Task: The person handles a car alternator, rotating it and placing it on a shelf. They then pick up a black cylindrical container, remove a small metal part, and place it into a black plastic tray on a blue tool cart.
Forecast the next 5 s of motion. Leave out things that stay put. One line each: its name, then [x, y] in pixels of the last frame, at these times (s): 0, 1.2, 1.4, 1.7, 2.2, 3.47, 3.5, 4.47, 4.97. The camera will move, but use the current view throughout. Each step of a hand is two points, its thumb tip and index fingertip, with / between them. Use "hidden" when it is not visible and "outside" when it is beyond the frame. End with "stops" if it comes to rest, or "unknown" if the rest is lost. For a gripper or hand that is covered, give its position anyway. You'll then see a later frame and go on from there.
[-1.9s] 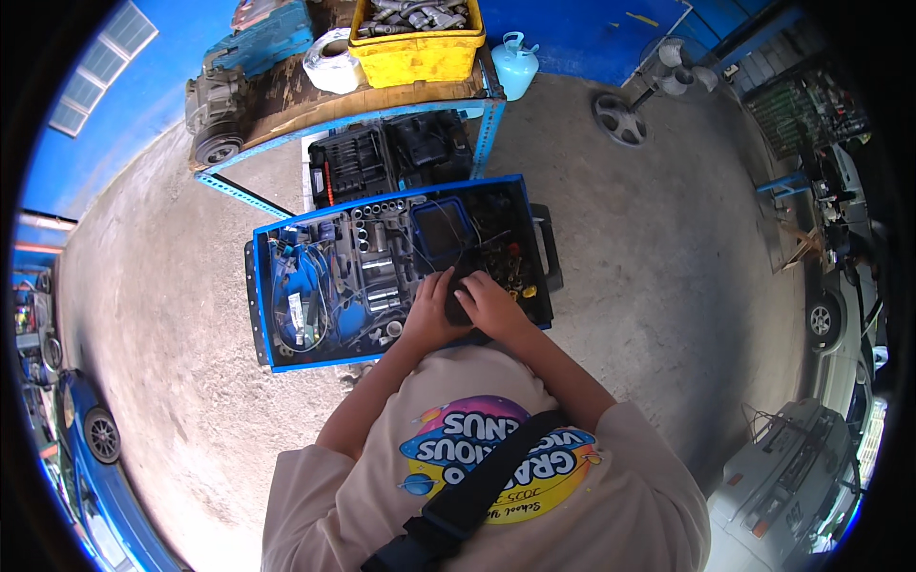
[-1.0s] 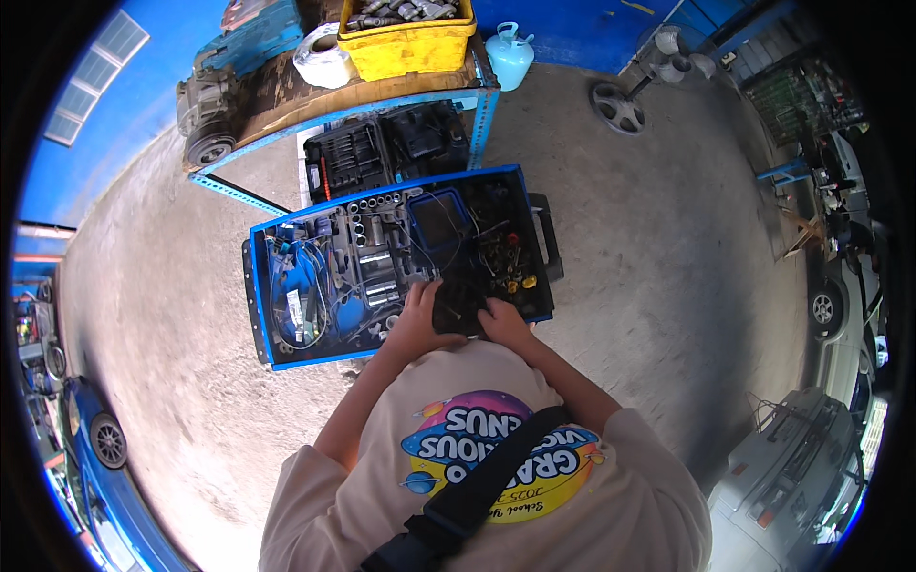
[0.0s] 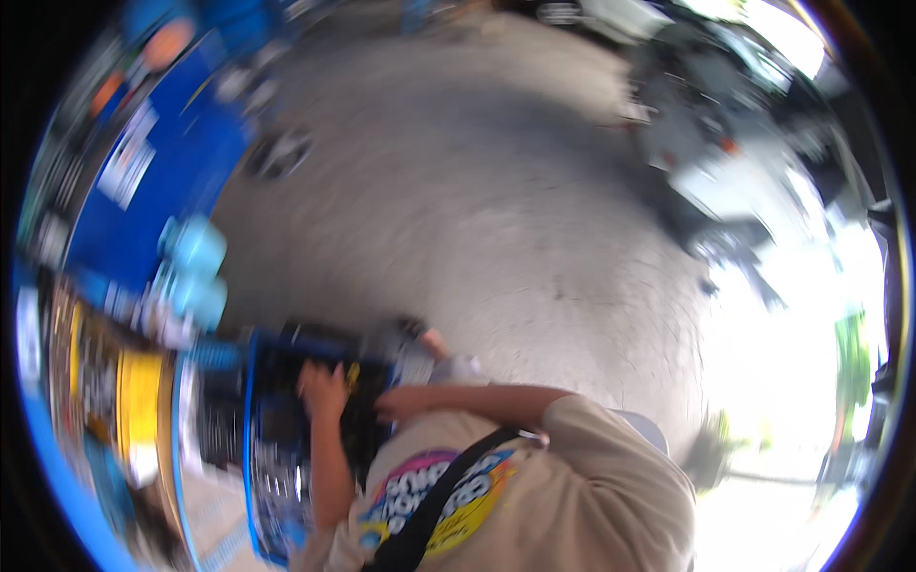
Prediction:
black cylindrical container: [366, 426] [366, 426] [366, 426] [366, 426] [366, 426] [362, 423] [362, 424] [309, 472] [330, 454]
black plastic parts tray: [326, 366] [326, 366] [326, 366] [326, 366] [326, 366] [331, 372] [332, 372] [322, 365] [335, 400]
left hand: [339, 368]/[321, 366] [325, 376]/[306, 362] [334, 381]/[320, 366] [342, 376]/[324, 360] [340, 382]/[328, 364] [373, 429]/[359, 416] [372, 428]/[358, 416] [320, 474]/[308, 465] [338, 452]/[325, 446]
right hand: [377, 423]/[380, 412] [348, 395]/[341, 378] [368, 390]/[365, 379] [381, 385]/[363, 368] [385, 394]/[362, 373] [354, 367]/[348, 350] [355, 368]/[348, 350] [334, 348]/[325, 337] [341, 375]/[321, 364]

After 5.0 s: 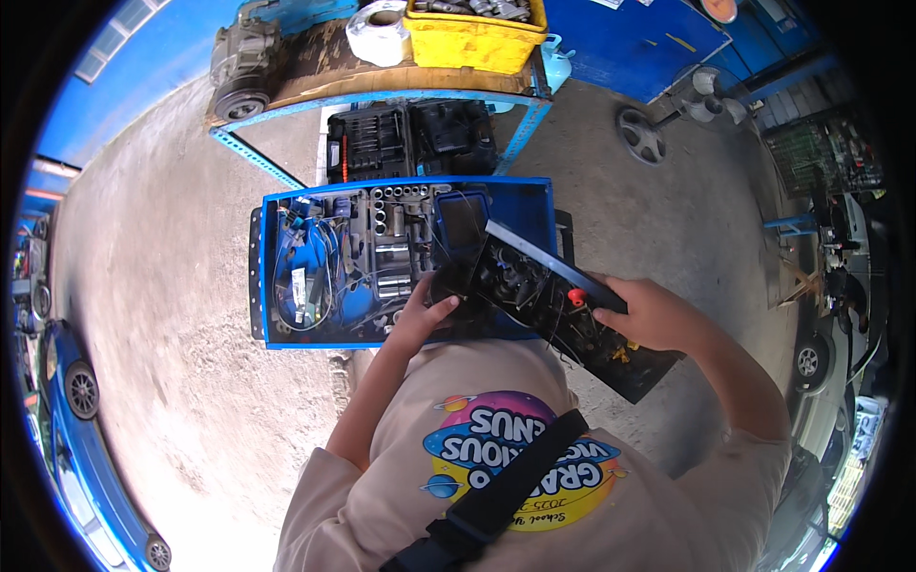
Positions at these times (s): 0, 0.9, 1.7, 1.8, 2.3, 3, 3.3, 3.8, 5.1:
black cylindrical container: [454, 292] [407, 291] [401, 288] [399, 287] [398, 279] [404, 283] [393, 269] [334, 285] [315, 60]
black plastic parts tray: [570, 312] [459, 298] [406, 278] [405, 278] [390, 282] [358, 311] [360, 310] [491, 248] [536, 266]
left hand: [456, 298]/[438, 274] [421, 300]/[404, 277] [411, 301]/[395, 276] [409, 299]/[392, 276] [410, 293]/[391, 268] [415, 298]/[397, 268] [397, 288]/[382, 261] [334, 301]/[335, 273] [453, 234]/[424, 235]
right hand: [596, 314]/[586, 283] [505, 259]/[510, 240] [476, 238]/[493, 208] [477, 240]/[494, 209] [477, 242]/[493, 215] [477, 265]/[492, 241] [477, 261]/[491, 237] [545, 237]/[544, 230] [537, 285]/[543, 280]

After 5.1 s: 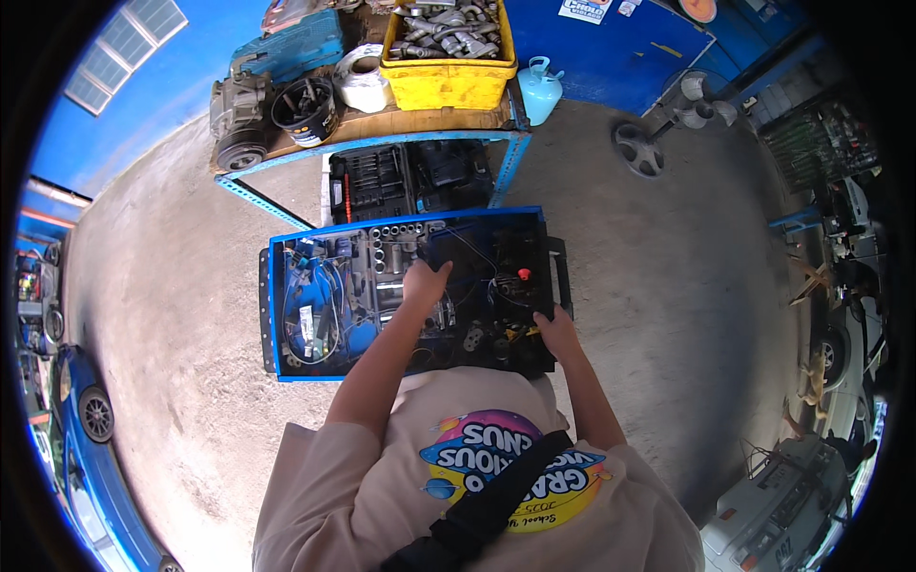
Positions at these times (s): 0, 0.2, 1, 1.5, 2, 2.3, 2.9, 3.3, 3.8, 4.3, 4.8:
black plastic parts tray: [521, 297] [521, 296] [471, 343] stops
blue-rimmed rectangular container: [452, 257] [449, 265] [410, 274] [499, 263] [519, 280] [517, 280] [515, 283] [501, 286] [501, 286] [501, 293] [493, 299]
thin black wire scrap: hidden hidden [301, 260] [290, 265] [164, 336] hidden hidden hidden hidden hidden hidden
flat dark labeled part with wires: [312, 323] [312, 323] [312, 323] [312, 323] [312, 323] [315, 323] [320, 324] [317, 288] [269, 277] [307, 276] [323, 268]
left hand: [451, 267]/[425, 270] [443, 266]/[420, 265] [396, 292]/[376, 274] [287, 266]/[300, 272] [143, 339]/[156, 336] [314, 300]/[307, 294] [335, 319]/[320, 309] [321, 312]/[317, 311] [290, 293]/[274, 279] [343, 294]/[288, 274] [351, 283]/[304, 264]
right hand: [535, 312]/[542, 306] [532, 312]/[544, 312] [419, 276]/[423, 257] [512, 255]/[521, 240] [532, 273]/[541, 265] [529, 273]/[539, 264] [527, 278]/[538, 271] [515, 279]/[524, 270] [514, 280]/[525, 270] [516, 287]/[528, 278] [507, 292]/[521, 281]

